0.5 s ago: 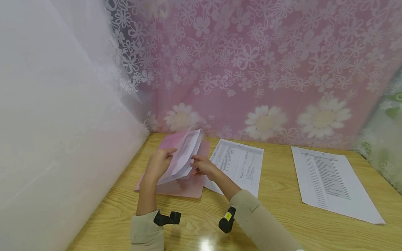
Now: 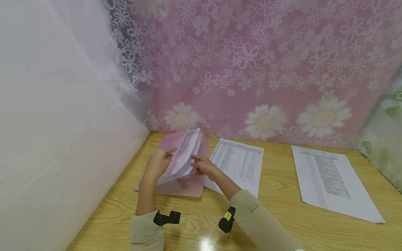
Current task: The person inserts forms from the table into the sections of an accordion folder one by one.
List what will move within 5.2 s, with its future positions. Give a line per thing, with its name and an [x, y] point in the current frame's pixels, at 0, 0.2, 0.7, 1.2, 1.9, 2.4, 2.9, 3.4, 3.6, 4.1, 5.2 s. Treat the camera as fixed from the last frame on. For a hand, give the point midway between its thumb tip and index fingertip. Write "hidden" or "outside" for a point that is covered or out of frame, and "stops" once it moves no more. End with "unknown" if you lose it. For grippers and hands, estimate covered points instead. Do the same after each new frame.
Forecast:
form with wide gray table: [236, 167] [236, 167] [236, 167] [236, 167] [239, 168] [243, 168] [243, 169] [242, 170] [240, 172] [243, 171] [247, 167]
right hand: [195, 160] [195, 160] [212, 156] [252, 165] [265, 173] [269, 175] [270, 177] [270, 177] [272, 176] [274, 176] [268, 175]

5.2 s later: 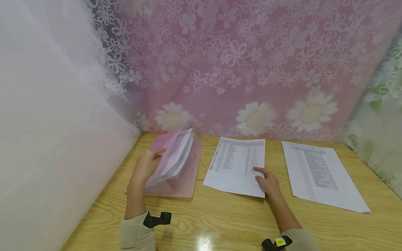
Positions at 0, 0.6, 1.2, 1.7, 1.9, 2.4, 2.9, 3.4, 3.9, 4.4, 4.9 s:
form with wide gray table: [238, 165] [239, 163] [235, 161] [227, 164] [225, 166] [219, 164] [217, 160] [213, 157] [209, 156] [204, 156] [199, 157]
right hand: [259, 172] [261, 172] [258, 168] [252, 169] [250, 170] [244, 168] [241, 163] [236, 160] [231, 159] [224, 160] [218, 161]

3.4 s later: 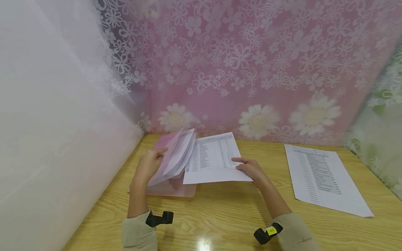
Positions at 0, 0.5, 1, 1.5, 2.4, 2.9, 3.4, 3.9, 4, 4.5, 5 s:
form with wide gray table: [215, 158] [211, 157] [207, 157] [202, 158] [193, 160] [188, 161] [188, 161] [187, 161] [186, 161] stops
right hand: [238, 162] [234, 161] [226, 161] [221, 163] [209, 161] [201, 162] [201, 162] [202, 164] [201, 164] [200, 162] [196, 165]

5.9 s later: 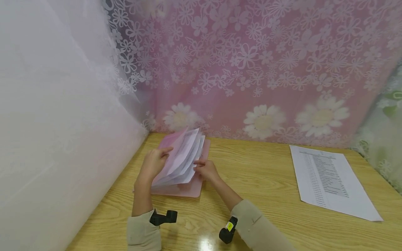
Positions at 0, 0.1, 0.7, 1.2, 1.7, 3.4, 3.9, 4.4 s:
right hand: [198, 165] [199, 165] [199, 166] [196, 166] [195, 167] [300, 162] unknown

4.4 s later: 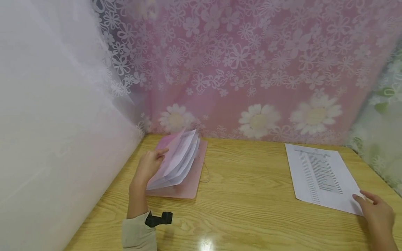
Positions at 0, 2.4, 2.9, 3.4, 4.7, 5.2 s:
form with narrow dark list: [323, 175] hidden hidden [284, 173] [248, 171] [237, 167]

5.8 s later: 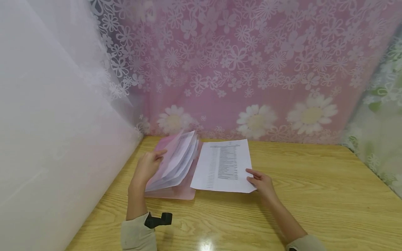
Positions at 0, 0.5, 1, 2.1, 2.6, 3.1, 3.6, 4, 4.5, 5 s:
form with narrow dark list: [225, 165] [221, 165] [224, 168] [228, 175] [221, 168] [214, 164] [207, 163] [203, 164] [199, 164] [193, 163]
right hand: [251, 173] [248, 173] [251, 176] [258, 178] [249, 172] [240, 170] [230, 169] [227, 170] [223, 169] [213, 168]

